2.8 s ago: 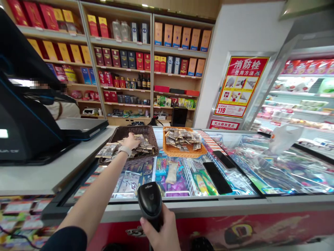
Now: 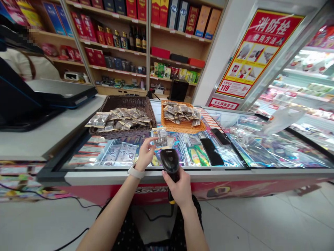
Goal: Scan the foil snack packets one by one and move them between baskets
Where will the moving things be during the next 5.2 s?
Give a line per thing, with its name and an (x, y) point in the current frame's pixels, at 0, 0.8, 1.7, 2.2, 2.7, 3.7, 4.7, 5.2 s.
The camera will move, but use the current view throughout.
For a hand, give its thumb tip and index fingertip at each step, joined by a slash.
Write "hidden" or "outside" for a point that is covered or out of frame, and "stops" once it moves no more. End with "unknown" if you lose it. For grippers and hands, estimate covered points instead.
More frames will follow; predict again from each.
black and yellow barcode scanner: (170, 161) (171, 158) (160, 164) (175, 162) (197, 160) (199, 160) (178, 166) (171, 167)
foil snack packet: (160, 137) (154, 131) (122, 112) hidden hidden hidden hidden hidden
foil snack packet: hidden hidden hidden hidden hidden (172, 113) (162, 142) (163, 142)
left hand: (156, 146)/(159, 139) (149, 138)/(151, 131) (122, 109)/(121, 107) (121, 119)/(117, 117) (169, 115)/(166, 111) (171, 112)/(169, 113) (161, 148)/(158, 141) (159, 149)/(155, 144)
right hand: (163, 171)/(166, 171) (165, 168)/(166, 166) (154, 175)/(154, 172) (170, 172)/(169, 172) (192, 168)/(189, 170) (196, 167)/(191, 169) (172, 175)/(171, 172) (165, 176)/(166, 173)

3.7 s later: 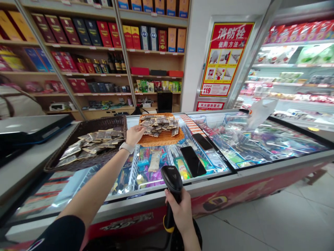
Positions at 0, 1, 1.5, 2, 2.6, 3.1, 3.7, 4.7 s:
black and yellow barcode scanner: (172, 178) (144, 193) (138, 195) (138, 193) (120, 197) (143, 180) (172, 176) (140, 191)
foil snack packet: (146, 129) (134, 164) (135, 164) (132, 164) (89, 138) hidden hidden hidden
foil snack packet: hidden hidden hidden hidden hidden hidden (145, 123) (128, 161)
left hand: (144, 128)/(144, 129) (132, 171)/(130, 163) (130, 173)/(127, 168) (129, 173)/(125, 169) (90, 140)/(85, 138) (116, 131)/(114, 129) (147, 134)/(147, 134) (130, 165)/(122, 160)
right hand: (166, 189)/(165, 191) (135, 208)/(139, 202) (128, 211)/(133, 203) (128, 209)/(134, 203) (108, 215)/(113, 213) (133, 194)/(136, 193) (166, 185)/(166, 188) (131, 206)/(134, 206)

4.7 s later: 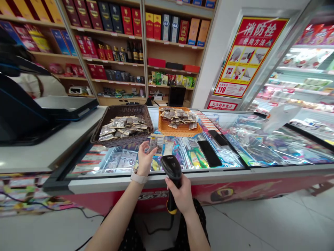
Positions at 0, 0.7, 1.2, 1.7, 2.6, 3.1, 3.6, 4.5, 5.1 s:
black and yellow barcode scanner: (171, 167) (164, 169) (164, 168) (150, 167) (194, 163) (204, 165) (194, 164) (163, 166) (163, 167)
foil snack packet: (157, 144) (154, 144) (153, 144) (118, 114) (120, 122) stops
foil snack packet: hidden hidden hidden hidden hidden hidden (171, 119) (156, 141) (155, 143)
left hand: (157, 147)/(149, 142) (155, 148)/(153, 145) (155, 148)/(154, 145) (119, 114)/(115, 113) (172, 122)/(170, 122) unknown
right hand: (166, 177)/(165, 178) (159, 179)/(161, 177) (159, 178)/(160, 175) (144, 179)/(151, 170) (190, 171)/(187, 173) (201, 171)/(197, 173) (189, 171)/(187, 175) (158, 177)/(159, 174) (158, 176)/(160, 174)

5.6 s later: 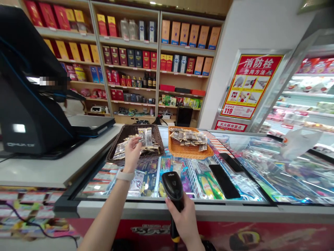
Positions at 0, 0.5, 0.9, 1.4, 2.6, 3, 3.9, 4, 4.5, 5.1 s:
black and yellow barcode scanner: (172, 185) (166, 187) (204, 184) (219, 189) (178, 193) (178, 192) (166, 182) (162, 185) (173, 186) (213, 187)
foil snack packet: (145, 137) (138, 140) hidden hidden hidden hidden hidden hidden hidden hidden
foil snack packet: hidden hidden hidden hidden (168, 165) (169, 166) (142, 138) (135, 137) (135, 140) (135, 140)
left hand: (142, 143)/(141, 139) (139, 143)/(137, 140) (171, 144)/(170, 140) unknown
right hand: (166, 197)/(166, 192) (160, 200)/(159, 196) (198, 192)/(196, 193) (214, 196)/(210, 196) (173, 204)/(174, 201) (172, 203)/(174, 201) (159, 196)/(160, 194) (155, 199)/(157, 197) (168, 197)/(168, 195) (209, 193)/(205, 194)

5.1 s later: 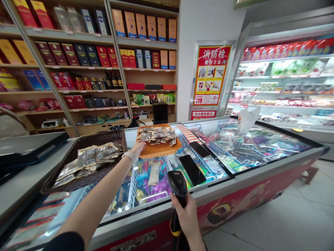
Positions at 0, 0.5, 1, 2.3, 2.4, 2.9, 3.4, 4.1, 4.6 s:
black and yellow barcode scanner: (177, 184) (179, 185) (160, 188) (128, 208) (130, 206) (165, 190) (168, 192) (183, 189) (184, 188)
foil snack packet: hidden (145, 137) (134, 153) (121, 177) (121, 176) (131, 165) (101, 152) hidden hidden
left hand: (147, 143)/(145, 141) (146, 139)/(146, 137) (132, 161)/(133, 157) (118, 189)/(118, 184) (117, 188)/(118, 183) (126, 175)/(127, 168) (100, 155)/(97, 156) (143, 148)/(144, 147) (149, 144)/(147, 143)
right hand: (171, 193)/(171, 194) (174, 193)/(173, 195) (154, 201)/(155, 197) (120, 225)/(125, 220) (121, 223)/(127, 219) (157, 202)/(161, 203) (162, 203)/(164, 207) (177, 199)/(177, 202) (179, 197)/(178, 202)

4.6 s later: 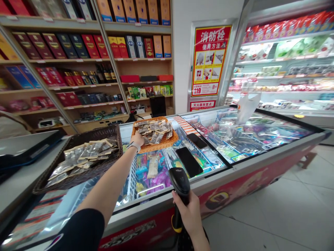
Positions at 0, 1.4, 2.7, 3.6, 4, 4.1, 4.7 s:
black and yellow barcode scanner: (179, 181) (100, 210) (122, 198) (169, 183) (175, 184) (174, 184) (113, 208)
foil snack packet: (144, 139) (87, 180) (92, 150) hidden hidden hidden hidden
foil snack packet: hidden (154, 140) (154, 140) (154, 140) (155, 136) (153, 134) (93, 178)
left hand: (145, 139)/(143, 137) (81, 186)/(80, 187) (91, 152)/(93, 149) (149, 140)/(148, 137) (155, 137)/(152, 142) (152, 135)/(148, 141) (93, 184)/(93, 195)
right hand: (174, 191)/(174, 195) (89, 230)/(96, 224) (112, 216)/(119, 211) (162, 195)/(164, 198) (169, 194)/(169, 198) (167, 194)/(167, 198) (101, 230)/(108, 224)

